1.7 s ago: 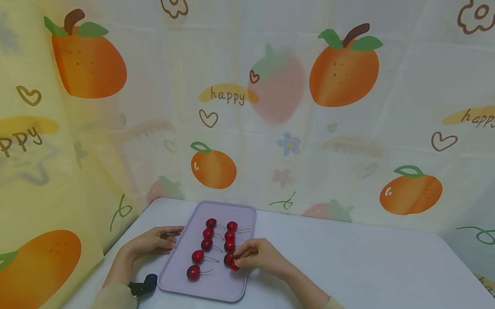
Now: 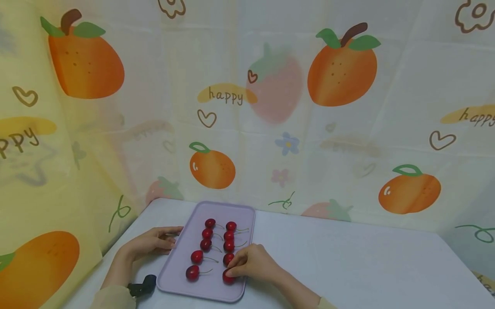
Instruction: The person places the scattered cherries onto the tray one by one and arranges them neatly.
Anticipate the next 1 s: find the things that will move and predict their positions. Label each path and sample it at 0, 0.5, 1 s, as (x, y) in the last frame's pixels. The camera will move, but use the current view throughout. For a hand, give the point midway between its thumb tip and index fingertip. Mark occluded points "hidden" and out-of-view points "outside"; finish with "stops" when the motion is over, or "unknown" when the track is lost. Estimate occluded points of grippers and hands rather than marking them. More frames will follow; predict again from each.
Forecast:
right hand: (223, 270) (224, 270) (230, 261)

